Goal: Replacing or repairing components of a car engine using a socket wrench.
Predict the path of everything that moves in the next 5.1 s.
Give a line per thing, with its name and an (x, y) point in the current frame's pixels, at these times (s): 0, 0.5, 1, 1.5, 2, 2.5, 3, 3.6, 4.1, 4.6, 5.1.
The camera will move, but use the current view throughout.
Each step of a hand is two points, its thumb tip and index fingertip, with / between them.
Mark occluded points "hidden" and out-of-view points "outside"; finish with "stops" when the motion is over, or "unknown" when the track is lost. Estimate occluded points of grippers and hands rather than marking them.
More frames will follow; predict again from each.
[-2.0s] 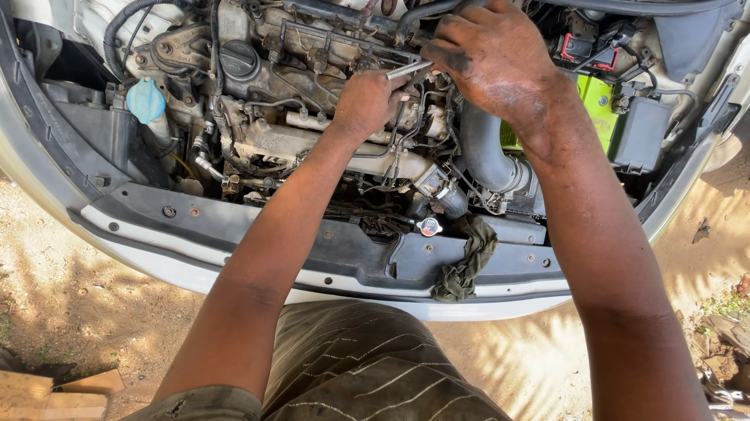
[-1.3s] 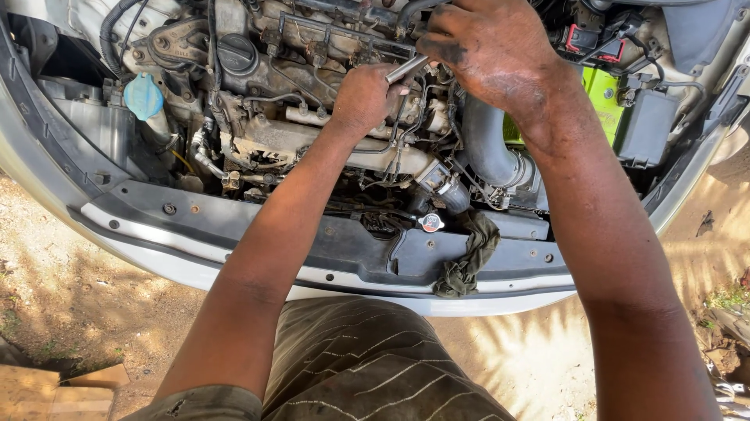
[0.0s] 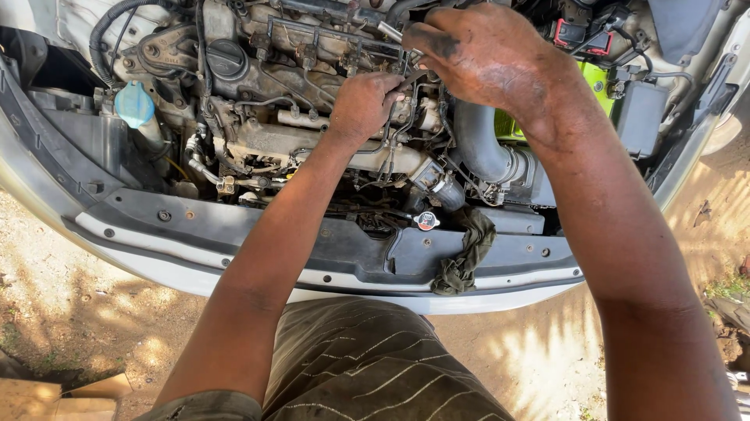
metal T-handle socket wrench: (416, 72) (415, 77) (411, 63) (407, 67) (410, 72) (410, 69) (400, 73) (399, 53) (398, 56) (395, 57) (405, 74)
left hand: (401, 97)/(400, 85) (404, 98)/(403, 83) (394, 95)/(400, 83) (394, 93)/(400, 80) (394, 92)/(402, 85) (396, 97)/(405, 89) (393, 97)/(403, 86) (408, 27)/(406, 38) (423, 29)/(412, 39) (420, 29)/(415, 35) (410, 83)/(414, 69)
right hand: (425, 62)/(415, 41) (424, 54)/(405, 40) (436, 68)/(444, 38) (418, 64)/(439, 42) (446, 81)/(430, 55) (444, 69)/(432, 34) (418, 76)/(426, 42) (416, 61)/(416, 38) (385, 80)/(387, 60) (382, 83)/(386, 62) (369, 86)/(372, 68)

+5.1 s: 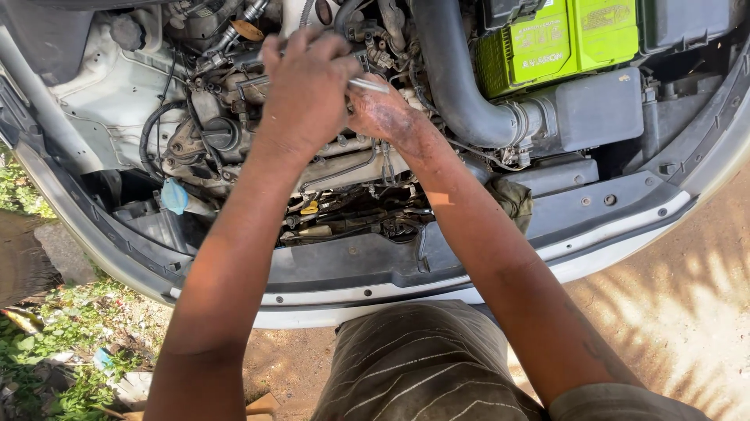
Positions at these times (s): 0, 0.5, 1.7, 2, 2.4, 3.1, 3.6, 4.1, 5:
metal T-handle socket wrench: (352, 84) (335, 92) (336, 73) (349, 74) (370, 64) (352, 81) (377, 56) (373, 94) (355, 67)
left hand: (344, 98)/(342, 83) (362, 71)/(345, 70) (299, 43)/(325, 46) (327, 33)/(340, 34) (368, 61)/(365, 57) (311, 75)/(363, 85) (381, 56)/(384, 62) (404, 88)/(394, 56) unknown
right hand: (334, 108)/(332, 90) (332, 106)/(331, 98) (349, 107)/(341, 88) (342, 108)/(338, 75) (347, 113)/(330, 97) (349, 107)/(343, 94) (352, 110)/(346, 102) (376, 53)/(376, 33) (341, 43)/(328, 45)

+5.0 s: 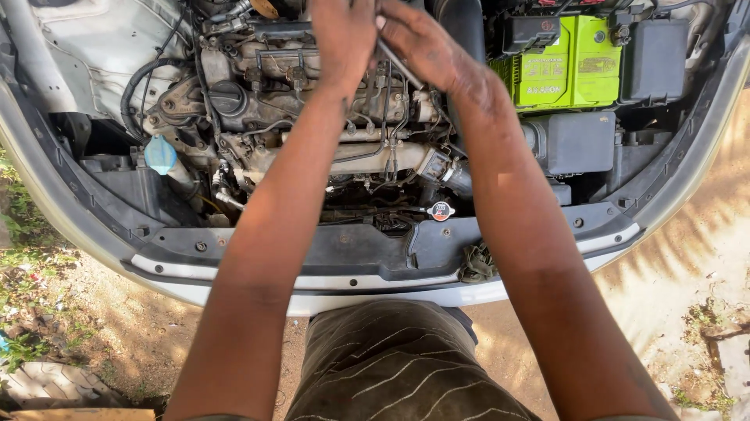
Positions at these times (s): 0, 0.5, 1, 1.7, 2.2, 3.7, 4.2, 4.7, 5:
metal T-handle socket wrench: (382, 49) (372, 24) (387, 32) (375, 12) (333, 43) (341, 33) (337, 28) (314, 53) (292, 84)
right hand: (376, 23)/(359, 23) (378, 26)/(380, 39) (391, 20)/(394, 32) (379, 14)/(380, 29) (338, 46)/(300, 3) unknown

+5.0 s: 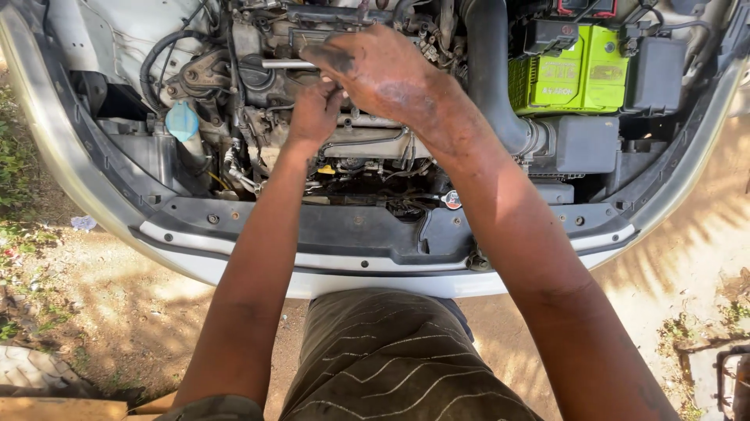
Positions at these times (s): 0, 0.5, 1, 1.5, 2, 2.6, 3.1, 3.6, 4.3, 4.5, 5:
metal T-handle socket wrench: (323, 72) (324, 124) (322, 129) (324, 131) (335, 144) (338, 139) (329, 145) (335, 141) (345, 148) (346, 140) (352, 137)
left hand: (342, 91)/(344, 92) (342, 113)/(346, 100) (334, 125)/(333, 109) (330, 124)/(330, 122) (345, 143)/(347, 139) (336, 139)/(344, 130) (336, 140)/(348, 132) (346, 141)/(349, 136) (357, 139)/(359, 129) (355, 132)/(360, 126) (353, 137)/(366, 135)
right hand: (341, 73)/(306, 47) (328, 134)/(317, 117) (324, 139)/(314, 120) (354, 158)/(347, 152) (317, 169)/(319, 127) (331, 170)/(326, 147) (315, 173)/(322, 144) (327, 166)/(334, 135) (346, 162)/(339, 158) (339, 156)/(330, 155) (335, 168)/(344, 137)

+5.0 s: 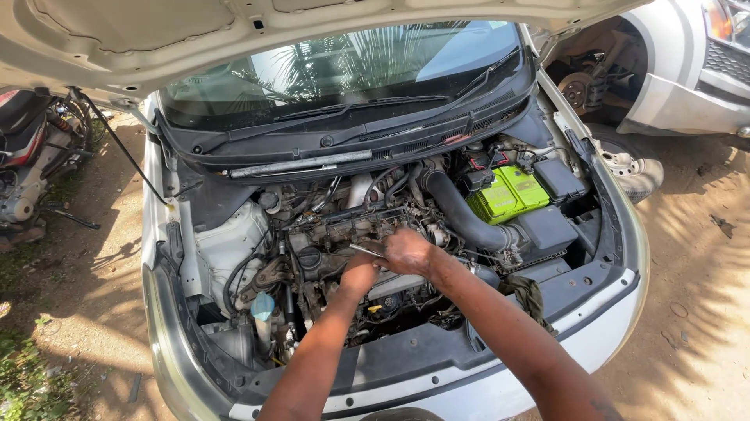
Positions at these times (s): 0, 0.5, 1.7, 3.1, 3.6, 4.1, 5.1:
metal T-handle socket wrench: (377, 256) (379, 264) (373, 250) (380, 264) (369, 270) (368, 269) (251, 333)
dark olive-green rag: (529, 299) (529, 299) (529, 299) (529, 299) (529, 299) (529, 299) (538, 323)
left hand: (376, 265)/(383, 262) (377, 265)/(382, 260) (371, 262)/(374, 259) (379, 274)/(378, 268) (374, 270)/(375, 266) (373, 266)/(375, 261) (260, 325)/(262, 324)
right hand: (377, 266)/(375, 248) (381, 270)/(392, 257) (370, 257)/(384, 250) (392, 268)/(389, 264) (369, 269)/(367, 263) (387, 262)/(376, 255) (545, 322)/(550, 322)

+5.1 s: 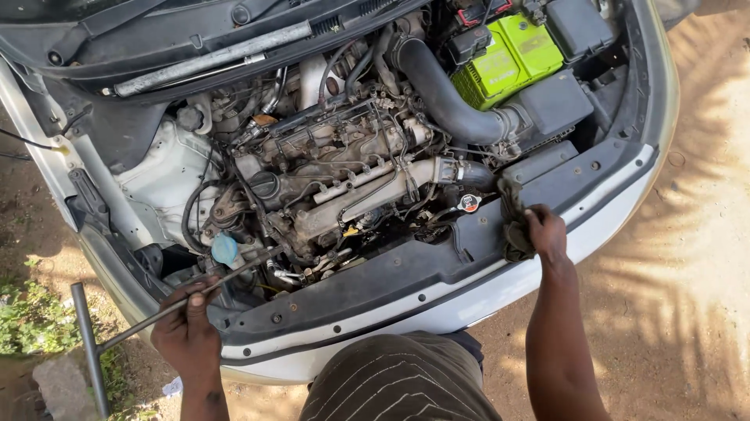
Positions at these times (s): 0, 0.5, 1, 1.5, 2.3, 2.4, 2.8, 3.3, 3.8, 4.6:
metal T-handle socket wrench: (187, 299) (201, 295) (207, 300) (217, 296) (211, 306) (208, 308) (220, 303) (206, 316) (220, 311) (230, 308)
dark olive-green rag: (517, 220) (362, 180) (373, 190) (375, 188) (367, 189) (388, 198) (398, 158) (377, 162) (353, 163) (353, 171)
left hand: (195, 289)/(199, 285) (208, 289)/(210, 286) (219, 292)/(220, 289) (229, 290)/(232, 284) (226, 297)/(228, 290) (223, 299)/(225, 291) (232, 296)/(232, 290) (220, 306)/(223, 300) (233, 300)/(237, 295) (244, 297)/(246, 291)
right hand: (526, 212)/(532, 209) (364, 178)/(364, 173) (335, 153)/(339, 160) (333, 178)/(334, 179) (377, 203)/(377, 200) (392, 199)/(393, 199) (395, 170)/(399, 153) (375, 195)/(372, 173) (342, 204)/(345, 189) (348, 203)/(353, 197)

